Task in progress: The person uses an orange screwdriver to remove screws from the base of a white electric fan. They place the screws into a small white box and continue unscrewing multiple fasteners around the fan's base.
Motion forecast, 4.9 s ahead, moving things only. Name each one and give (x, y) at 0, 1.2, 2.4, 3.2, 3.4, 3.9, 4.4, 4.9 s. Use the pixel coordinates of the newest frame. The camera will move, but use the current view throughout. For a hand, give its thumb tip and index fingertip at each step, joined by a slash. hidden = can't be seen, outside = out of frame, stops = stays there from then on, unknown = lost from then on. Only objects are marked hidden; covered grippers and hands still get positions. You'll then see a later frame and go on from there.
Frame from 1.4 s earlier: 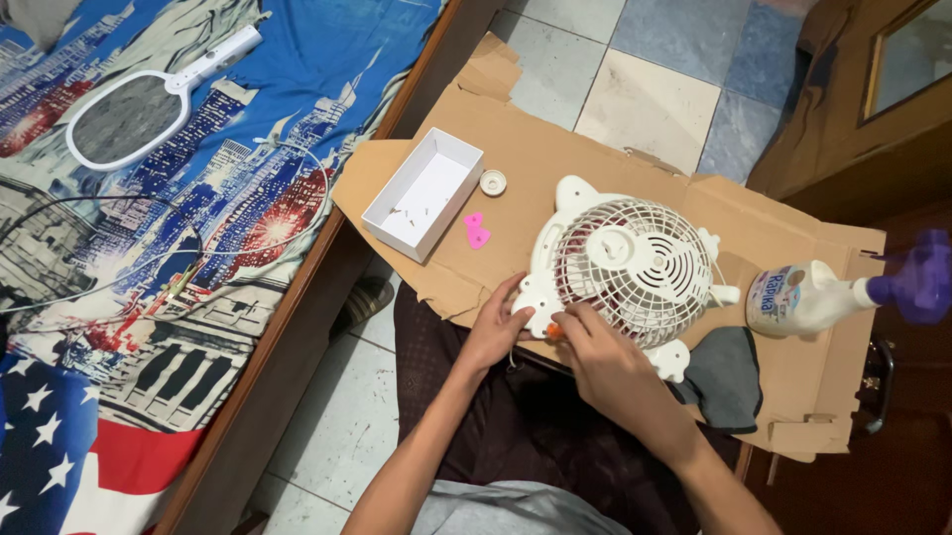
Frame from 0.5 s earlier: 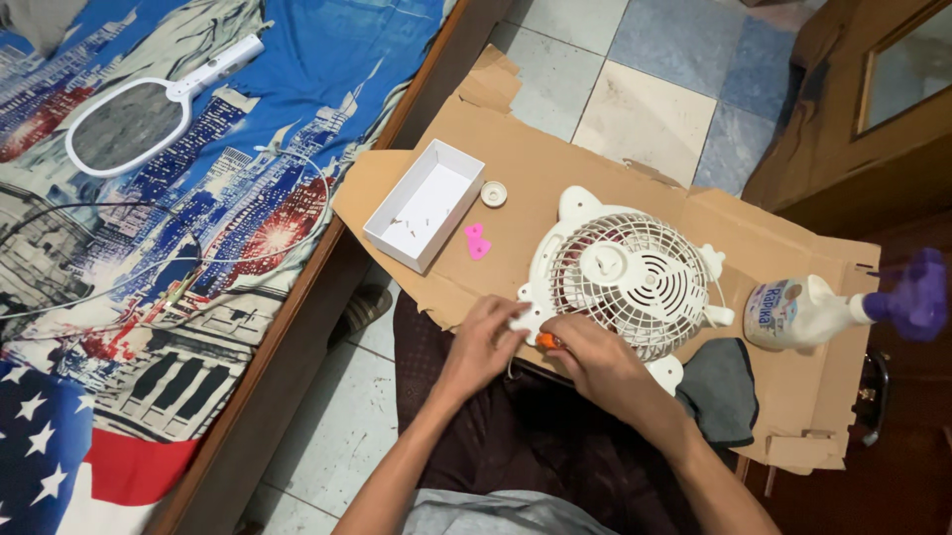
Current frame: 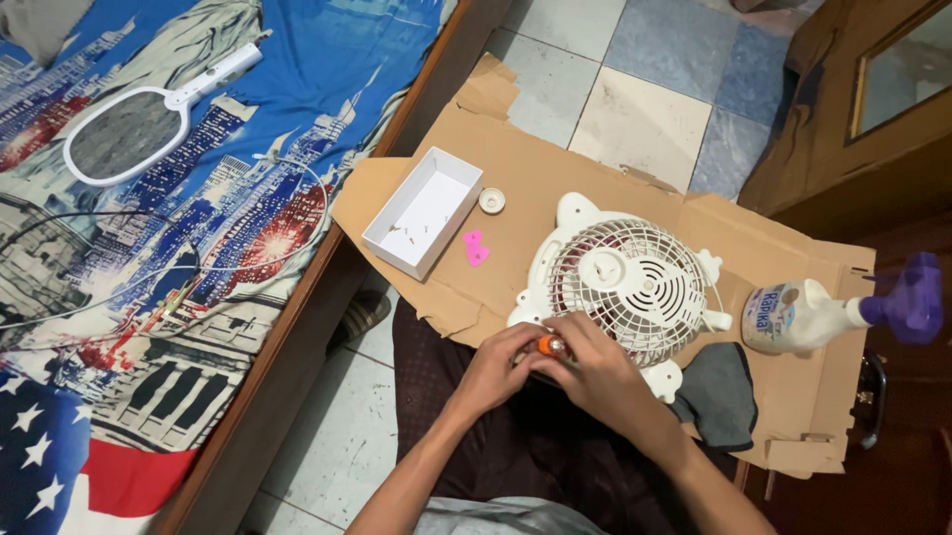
right hand: (538, 365)/(547, 329) (541, 369)/(545, 354) (531, 362)/(562, 352) (544, 361)/(567, 359) (552, 367)/(562, 352) (550, 359)/(545, 346) (537, 361)/(543, 349) (541, 364)/(538, 341)

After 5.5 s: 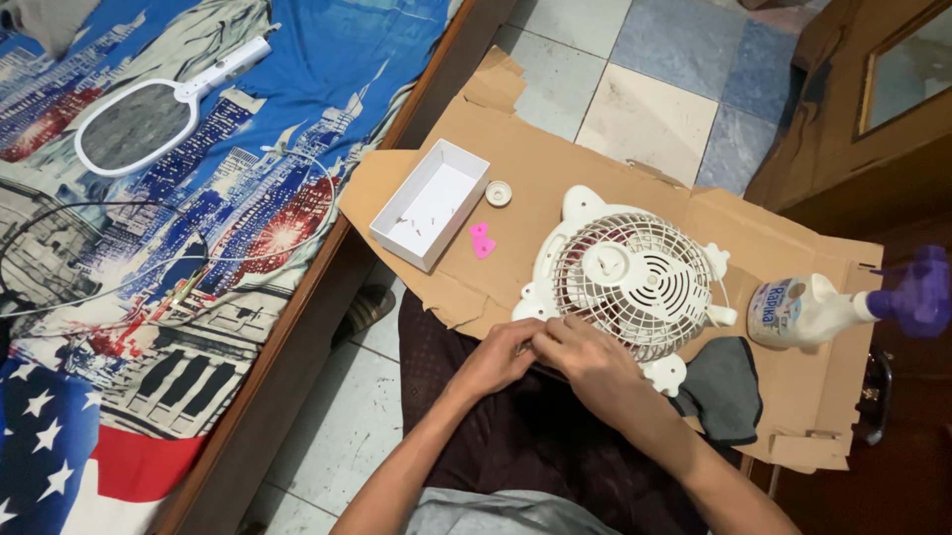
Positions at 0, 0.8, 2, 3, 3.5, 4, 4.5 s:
right hand: (553, 360)/(544, 343) (542, 353)/(554, 339) (538, 360)/(549, 341) (547, 354)/(550, 341) (570, 354)/(564, 330) (575, 355)/(566, 332) (580, 358)/(568, 335)

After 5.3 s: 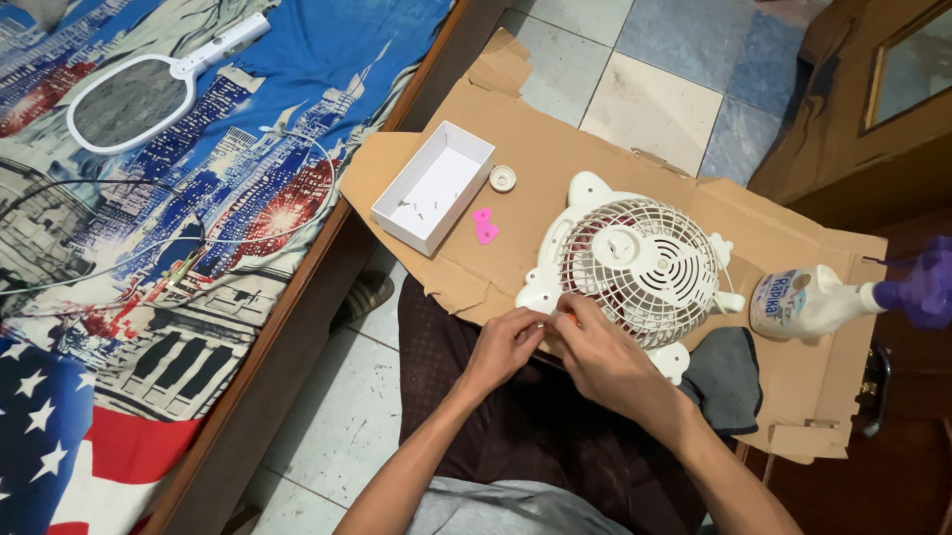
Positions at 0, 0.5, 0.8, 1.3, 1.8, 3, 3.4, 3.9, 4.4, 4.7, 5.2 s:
right hand: (557, 345)/(556, 324) (559, 338)/(575, 319) (553, 346)/(560, 312) (553, 345)/(564, 315) (552, 346)/(566, 323) (573, 341)/(565, 317) (578, 341)/(566, 319) (578, 344)/(564, 321) (558, 342)/(559, 316) (557, 339)/(563, 322) (572, 340)/(569, 317)

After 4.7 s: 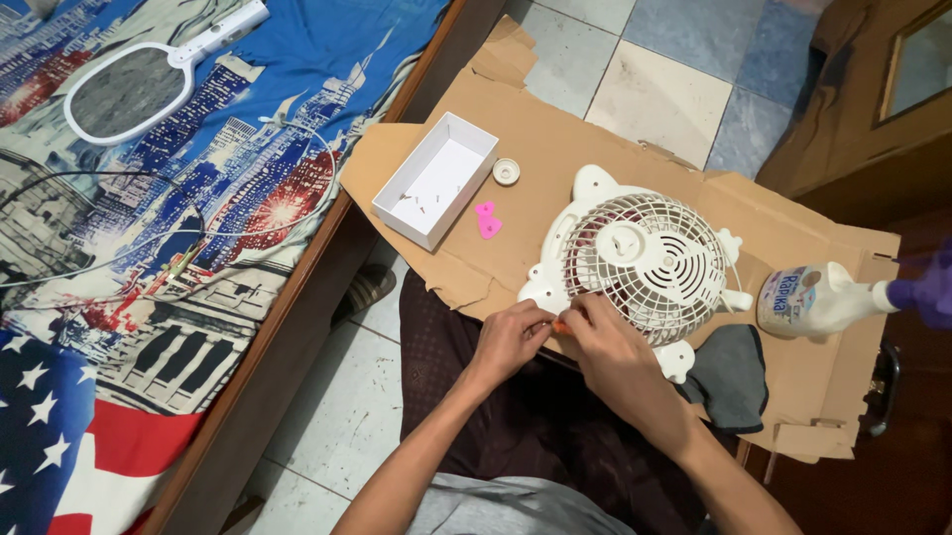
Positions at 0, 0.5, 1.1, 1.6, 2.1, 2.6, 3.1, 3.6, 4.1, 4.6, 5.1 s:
orange screwdriver: (559, 327) (567, 326) (575, 325) (582, 324) (617, 295) (648, 275) (657, 275) (650, 280) (650, 274) (599, 298) (578, 293)
left hand: (550, 327)/(554, 318) (552, 331)/(557, 309) (555, 332)/(554, 311) (554, 326)/(552, 312) (545, 320)/(550, 312) (500, 294)/(512, 283) (448, 221)/(448, 216) (455, 234)/(453, 223) (547, 320)/(538, 292) (548, 287)/(549, 269) (545, 290)/(548, 279)
right hand: (560, 336)/(566, 319) (575, 337)/(573, 314) (584, 336)/(583, 316) (594, 342)/(590, 314) (619, 307)/(628, 284) (648, 283)/(660, 265) (657, 285)/(670, 265) (650, 290)/(663, 271) (649, 283)/(661, 265) (608, 315)/(606, 288) (585, 308)/(581, 287)

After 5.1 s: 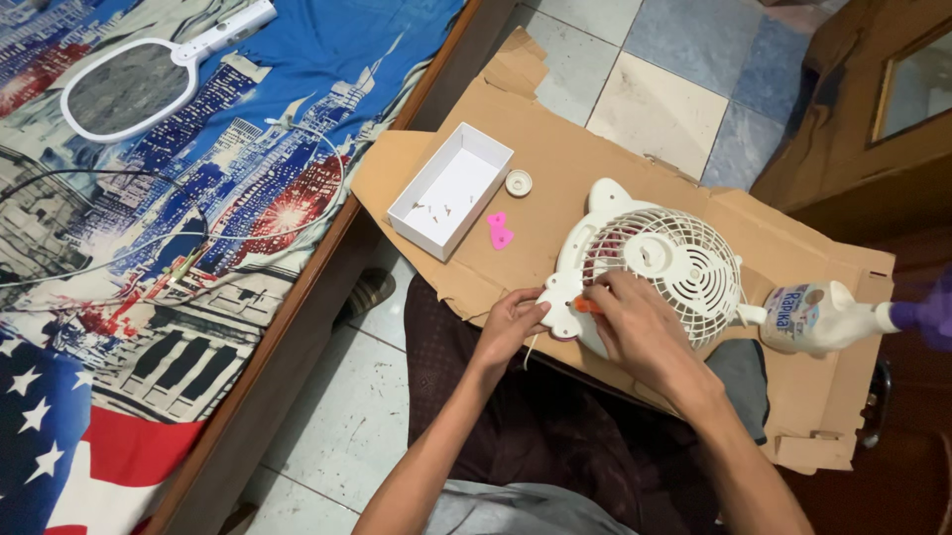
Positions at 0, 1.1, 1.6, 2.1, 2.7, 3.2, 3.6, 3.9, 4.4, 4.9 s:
orange screwdriver: (586, 305) (581, 298) (588, 293) (592, 294) (590, 293) (607, 306) (612, 309) (597, 312) (581, 307) (578, 308)
left hand: (549, 299)/(551, 287) (554, 308)/(560, 297) (554, 310)/(557, 300) (555, 306)/(560, 293) (557, 311)/(562, 295) (570, 318)/(575, 297) (571, 324)/(574, 299) (565, 325)/(568, 303) (562, 318)/(563, 298) (566, 320)/(546, 289)
right hand: (593, 320)/(589, 299) (584, 304)/(586, 284) (594, 307)/(587, 278) (600, 310)/(593, 279) (595, 307)/(589, 275) (617, 326)/(610, 293) (618, 328)/(618, 286) (605, 326)/(600, 287) (587, 320)/(585, 283) (579, 317)/(580, 283)

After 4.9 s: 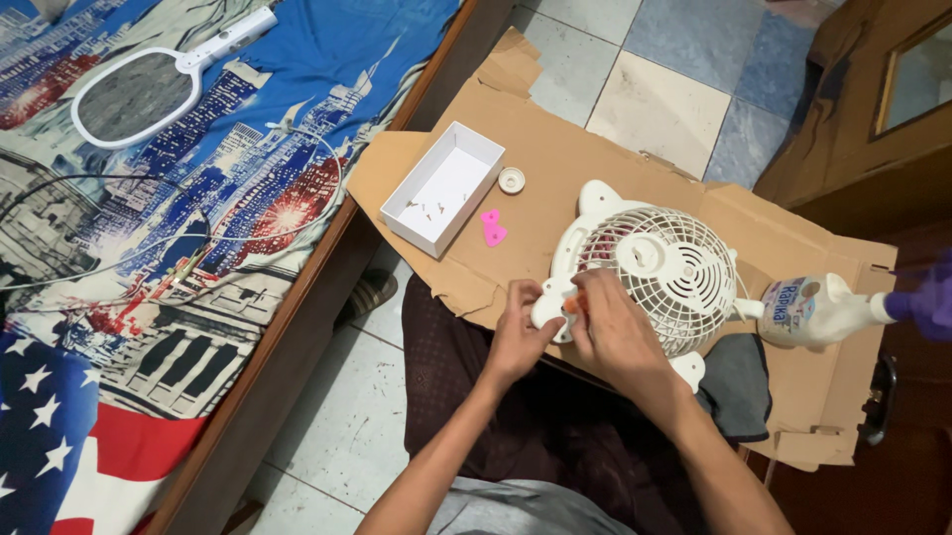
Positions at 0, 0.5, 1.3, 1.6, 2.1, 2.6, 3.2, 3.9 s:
left hand: (564, 318)/(544, 287) (560, 315)/(561, 300) (563, 312)/(560, 295) stops

